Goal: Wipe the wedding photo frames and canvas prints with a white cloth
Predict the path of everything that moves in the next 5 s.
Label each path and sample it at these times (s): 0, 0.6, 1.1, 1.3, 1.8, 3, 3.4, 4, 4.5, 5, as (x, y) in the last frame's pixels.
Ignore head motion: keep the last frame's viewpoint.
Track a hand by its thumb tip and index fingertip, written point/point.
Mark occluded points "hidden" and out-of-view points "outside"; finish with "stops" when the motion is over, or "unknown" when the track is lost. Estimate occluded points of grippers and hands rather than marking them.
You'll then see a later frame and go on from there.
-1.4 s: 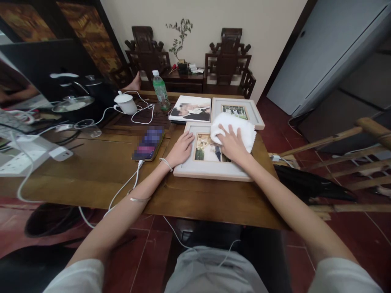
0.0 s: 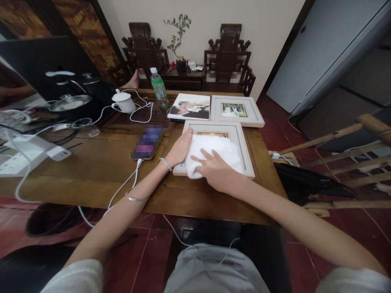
white cloth: (213, 155) (217, 158) (265, 160) (258, 141) (262, 153) (218, 121) (255, 131) (254, 138) (260, 165) (236, 121)
left hand: (191, 134)/(195, 130) (187, 145)/(198, 137) (187, 146)/(200, 137) (187, 146)/(200, 138) (187, 145)/(198, 137) (186, 145)/(201, 138) (186, 145)/(201, 139) (188, 143)/(197, 135) (192, 142)/(197, 135) (188, 143)/(198, 136)
right hand: (210, 170)/(198, 171) (203, 172)/(199, 174) (256, 176)/(244, 175) (251, 155)/(239, 154) (256, 169)/(243, 167) (207, 130)/(204, 131) (247, 141)/(240, 143) (249, 152)/(237, 150) (260, 175)/(244, 181) (233, 134)/(225, 134)

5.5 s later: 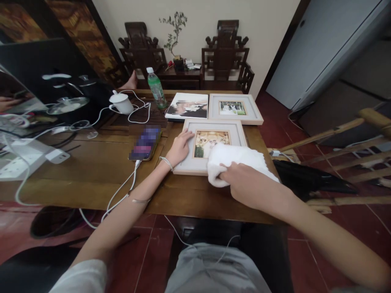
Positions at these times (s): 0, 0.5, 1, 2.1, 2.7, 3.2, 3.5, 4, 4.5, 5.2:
white cloth: (239, 164) (234, 122) (233, 162) (225, 139) (226, 151) (212, 140) (213, 121) (236, 119) (265, 155) (266, 155)
left hand: (186, 143)/(197, 135) (186, 144)/(197, 136) (193, 143)/(196, 135) (192, 142)/(196, 135) (195, 140)/(197, 135) (191, 134)/(194, 128) (193, 140)/(193, 126) (185, 145)/(199, 138) (186, 145)/(198, 138) (186, 145)/(195, 135)
right hand: (235, 179)/(226, 184) (228, 137)/(219, 132) (232, 177)/(216, 179) (223, 155)/(207, 152) (224, 167)/(208, 167) (199, 156)/(192, 153) (200, 130)/(196, 128) (226, 129)/(219, 128) (257, 169)/(246, 170) (258, 172)/(247, 170)

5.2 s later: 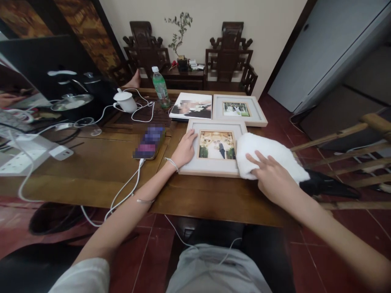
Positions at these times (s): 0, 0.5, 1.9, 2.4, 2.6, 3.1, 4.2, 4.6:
white cloth: (270, 157) (219, 158) (243, 170) (239, 118) (238, 129) (236, 160) (235, 153) (235, 122)
right hand: (263, 174)/(251, 172) (203, 172)/(199, 171) (240, 187)/(227, 188) (238, 135)/(224, 133) (233, 140)/(224, 140) (235, 172)/(222, 175) (234, 167)/(219, 163) (232, 135)/(222, 132)

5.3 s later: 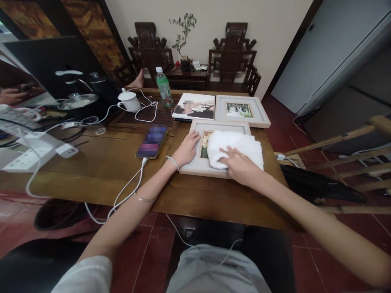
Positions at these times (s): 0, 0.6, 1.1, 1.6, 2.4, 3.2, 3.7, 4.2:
white cloth: (235, 150) (233, 145) (227, 144) (229, 137) (218, 127) (264, 141) (258, 135) (272, 162)
left hand: (192, 146)/(202, 137) (192, 145)/(202, 136) (193, 146)/(203, 136) (193, 145)/(203, 136) (201, 142)/(201, 129) (192, 147)/(201, 133) stops
right hand: (234, 165)/(217, 161) (231, 159)/(215, 159) (224, 158)/(208, 156) (224, 150)/(211, 149) (208, 139)/(203, 138) (257, 153)/(247, 154) (254, 146)/(243, 144) (264, 178)/(250, 179)

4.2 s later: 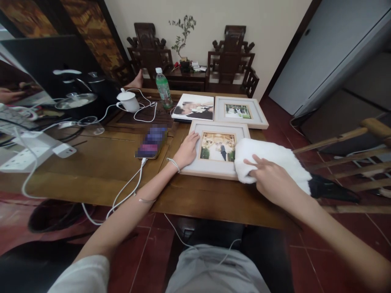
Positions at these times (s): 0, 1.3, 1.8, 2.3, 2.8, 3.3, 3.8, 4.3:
white cloth: (270, 163) (256, 135) (257, 169) (242, 128) (243, 167) (239, 128) (234, 164) (234, 126)
right hand: (262, 178)/(248, 179) (251, 148)/(239, 144) (248, 184)/(235, 179) (234, 139)/(230, 136) (240, 182)/(225, 180) (232, 142)/(222, 137) (232, 177)/(215, 179) (227, 139)/(216, 135)

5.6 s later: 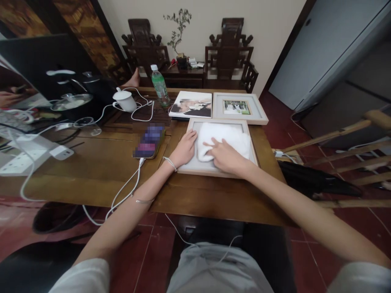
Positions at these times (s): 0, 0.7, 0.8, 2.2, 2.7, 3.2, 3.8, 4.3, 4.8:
white cloth: (224, 142) (218, 138) (216, 131) (254, 121) (266, 150) (261, 135) (262, 136) (272, 158) (226, 159)
left hand: (194, 144)/(201, 135) (196, 134)/(197, 127) (198, 135)/(197, 127) (189, 148)/(205, 144) (190, 146)/(203, 141) (190, 147)/(200, 136) stops
right hand: (216, 156)/(204, 156) (199, 153)/(192, 148) (200, 144)/(194, 138) (243, 129)/(237, 125) (265, 165)/(250, 166) (253, 147)/(244, 148) (256, 150)/(245, 149) (265, 173)/(252, 175) (213, 173)/(208, 174)

